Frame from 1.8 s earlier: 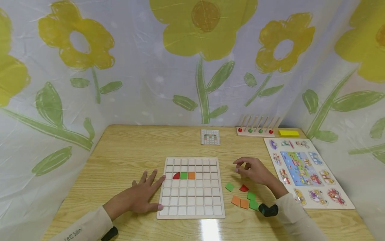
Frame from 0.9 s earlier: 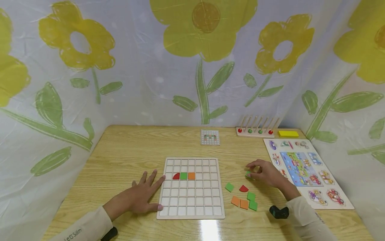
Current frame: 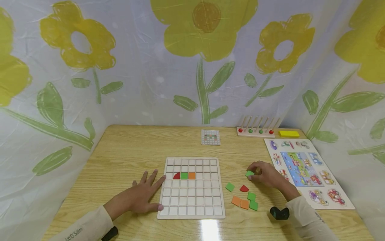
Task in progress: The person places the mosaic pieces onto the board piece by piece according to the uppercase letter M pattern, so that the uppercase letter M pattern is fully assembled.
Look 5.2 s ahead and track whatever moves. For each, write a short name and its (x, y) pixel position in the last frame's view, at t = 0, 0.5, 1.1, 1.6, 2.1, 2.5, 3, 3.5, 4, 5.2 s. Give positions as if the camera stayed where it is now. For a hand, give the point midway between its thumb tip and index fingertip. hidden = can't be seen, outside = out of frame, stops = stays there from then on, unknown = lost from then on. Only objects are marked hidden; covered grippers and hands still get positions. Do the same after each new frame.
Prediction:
green square tile: (250, 174) (249, 173) (247, 169) (243, 169) (236, 167) (230, 167) (225, 168) (219, 169) (213, 172) (203, 175)
right hand: (242, 173) (241, 171) (238, 169) (235, 168) (228, 167) (223, 166) (219, 167) (214, 168) (209, 170) (199, 174)

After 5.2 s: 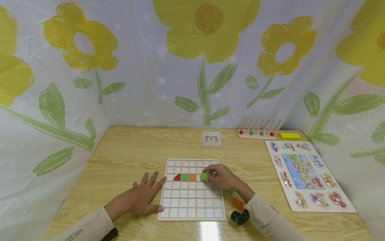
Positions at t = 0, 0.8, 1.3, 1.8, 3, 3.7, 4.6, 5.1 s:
right hand: (199, 176) (195, 176) (196, 177) (196, 177) (221, 176) (237, 185) stops

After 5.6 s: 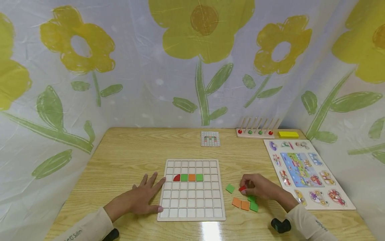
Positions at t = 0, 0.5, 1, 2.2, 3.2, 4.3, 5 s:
red quarter-circle tile: (242, 188) (241, 185) (237, 181) (226, 178) (217, 175) (210, 175) (208, 177)
right hand: (235, 188) (233, 187) (228, 183) (218, 178) (209, 176) (203, 175) (201, 177)

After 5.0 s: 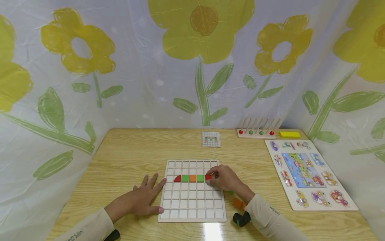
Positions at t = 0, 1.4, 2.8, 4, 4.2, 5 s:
green square tile: (230, 191) (230, 191) (230, 189) (232, 189) (231, 189) (227, 183)
right hand: (202, 178) (204, 176) (224, 187) (224, 188) (224, 188) (220, 183)

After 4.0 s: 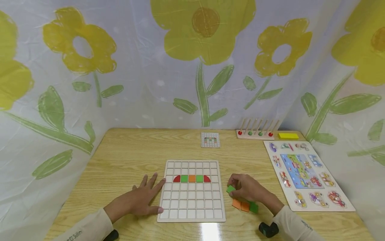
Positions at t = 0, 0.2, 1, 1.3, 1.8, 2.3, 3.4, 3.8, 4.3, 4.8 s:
green square tile: (231, 189) (231, 189) (226, 183) (221, 182) (214, 180) (206, 179) (190, 182) (186, 183) (180, 185) (176, 186)
right hand: (223, 189) (223, 188) (219, 183) (214, 183) (207, 180) (199, 179) (186, 182) (181, 182) (175, 184) (171, 186)

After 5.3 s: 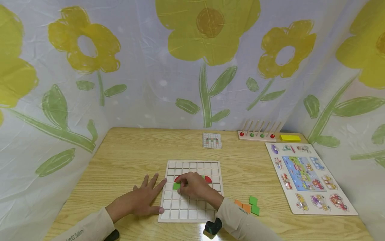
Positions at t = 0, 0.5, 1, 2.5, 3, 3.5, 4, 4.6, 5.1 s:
orange square tile: (238, 204) (238, 204) hidden (238, 203) (237, 203) (235, 201) (230, 196) (216, 189) (209, 186)
right hand: (173, 186) (174, 185) (186, 179) (230, 201) (229, 202) (227, 200) (221, 194) (209, 189) (203, 186)

